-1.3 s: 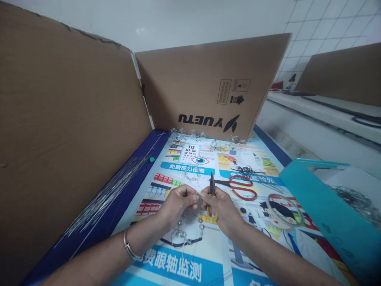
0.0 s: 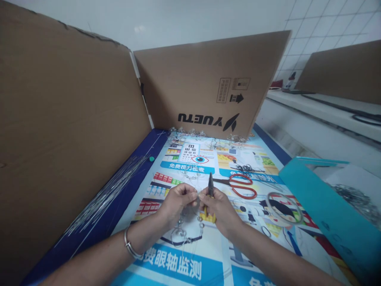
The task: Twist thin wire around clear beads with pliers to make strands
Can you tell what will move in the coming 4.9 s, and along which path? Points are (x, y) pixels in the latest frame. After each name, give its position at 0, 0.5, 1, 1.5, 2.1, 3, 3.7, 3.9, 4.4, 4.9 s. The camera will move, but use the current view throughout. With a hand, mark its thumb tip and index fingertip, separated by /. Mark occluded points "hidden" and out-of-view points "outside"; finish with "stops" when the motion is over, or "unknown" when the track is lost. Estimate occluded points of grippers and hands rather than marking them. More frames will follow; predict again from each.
yellow-handled pliers: (211, 191) (212, 191) (207, 193) (211, 205) (209, 207) (208, 207) (210, 209) (210, 212) (212, 210) (212, 206)
left hand: (198, 194)/(195, 196) (199, 192)/(199, 194) (197, 190)/(195, 195) (189, 185)/(187, 193) (191, 189)/(189, 196) (193, 189)/(189, 196) (194, 191)/(191, 199) (193, 197)/(194, 204) (193, 196)/(196, 205) (190, 196)/(190, 203)
right hand: (200, 194)/(204, 197) (201, 194)/(205, 196) (198, 198)/(200, 202) (218, 202)/(212, 197) (217, 203)/(208, 199) (216, 204)/(209, 199) (215, 206)/(210, 206) (215, 213)/(213, 214) (214, 211)/(213, 212) (215, 204)/(210, 200)

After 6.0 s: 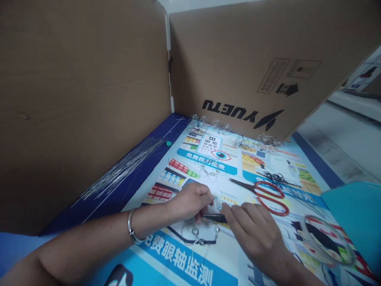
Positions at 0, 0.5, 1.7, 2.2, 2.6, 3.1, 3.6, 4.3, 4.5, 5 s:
yellow-handled pliers: (220, 218) (224, 219) (230, 218) (234, 214) (231, 216) (233, 217) (233, 218) (235, 215) stops
left hand: (215, 198)/(213, 207) (213, 199)/(211, 208) (213, 203)/(211, 209) (202, 202)/(198, 200) (197, 198)/(197, 203) (199, 198)/(197, 202) (199, 198)/(197, 202) (207, 210)/(213, 216) (205, 212)/(213, 218) (214, 210)/(213, 215)
right hand: (234, 219)/(222, 208) (231, 220)/(227, 224) (228, 220)/(229, 222) (245, 213)/(239, 212) (244, 215)/(236, 210) (247, 216)/(239, 213) (245, 216)/(240, 219) (238, 218)/(236, 219) stops

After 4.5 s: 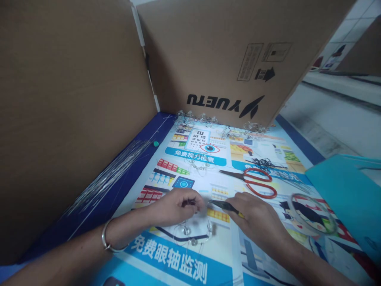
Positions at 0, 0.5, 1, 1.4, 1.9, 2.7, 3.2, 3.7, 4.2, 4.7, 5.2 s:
yellow-handled pliers: (226, 206) (226, 205) (229, 212) (218, 210) stops
left hand: (195, 208)/(203, 212) (202, 204)/(203, 209) (200, 198)/(197, 202) (201, 199)/(198, 204) (203, 199)/(200, 204) (201, 197)/(202, 201) (205, 200)/(203, 206) (204, 200)/(202, 205) (202, 202)/(203, 208) (200, 204)/(202, 212) (198, 204)/(202, 212)

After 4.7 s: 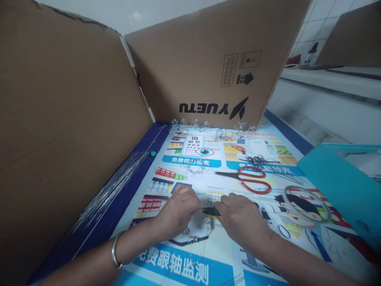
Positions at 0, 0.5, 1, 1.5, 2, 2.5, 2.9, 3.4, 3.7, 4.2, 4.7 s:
wire strand with clear beads: (194, 228) (194, 228) (194, 229) (194, 228) (194, 228) (195, 228) (194, 227) (186, 213) (188, 218) (204, 227) (205, 226)
left hand: (196, 206)/(198, 214) (194, 206)/(198, 214) (197, 209)/(198, 214) (198, 208)/(199, 214) (197, 207)/(198, 213) (198, 207)/(197, 213) (197, 204)/(197, 209) (177, 179)/(178, 188) (179, 183)/(179, 192) (192, 193)/(194, 205) (194, 196)/(196, 207)
right hand: (223, 211)/(220, 214) (223, 211)/(221, 214) (223, 212)/(221, 216) (223, 211)/(220, 214) (224, 211)/(220, 215) (225, 211)/(221, 215) (223, 211)/(221, 213) (220, 212)/(222, 214) (216, 212)/(218, 215) (207, 213)/(218, 224) (210, 215)/(222, 225)

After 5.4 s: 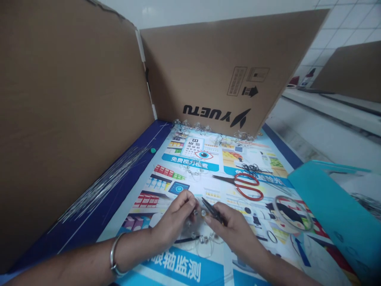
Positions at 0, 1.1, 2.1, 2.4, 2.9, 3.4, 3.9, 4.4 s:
wire strand with clear beads: (202, 227) (204, 229) (193, 220) stops
left hand: (196, 199)/(195, 209) (199, 204)/(198, 213) (192, 193)/(195, 200) (191, 194)/(195, 200) (193, 199)/(197, 203) (194, 199)/(198, 204) (194, 200)/(198, 206) (192, 200)/(197, 208)
right hand: (207, 217)/(215, 223) (212, 217)/(217, 222) (215, 214)/(210, 204) (214, 217)/(209, 210) (214, 220)/(209, 212) (213, 219)/(209, 211) (212, 222)/(210, 217) (209, 222)/(207, 221)

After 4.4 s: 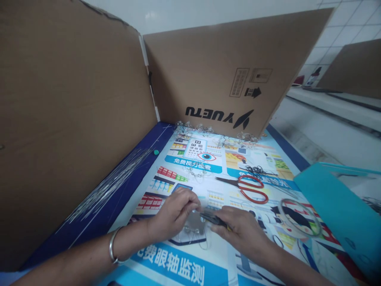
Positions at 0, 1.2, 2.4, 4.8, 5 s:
yellow-handled pliers: (215, 220) (217, 217) (230, 233) outside outside
wire strand with clear beads: (195, 226) (195, 223) (186, 218) stops
left hand: (195, 203)/(200, 210) (191, 199)/(196, 204) (185, 186)/(186, 191) (187, 182)/(189, 191) (187, 182)/(190, 190)
right hand: (213, 225)/(210, 224) (214, 220)/(216, 224) (232, 235)/(236, 235) (220, 283)/(211, 285) outside

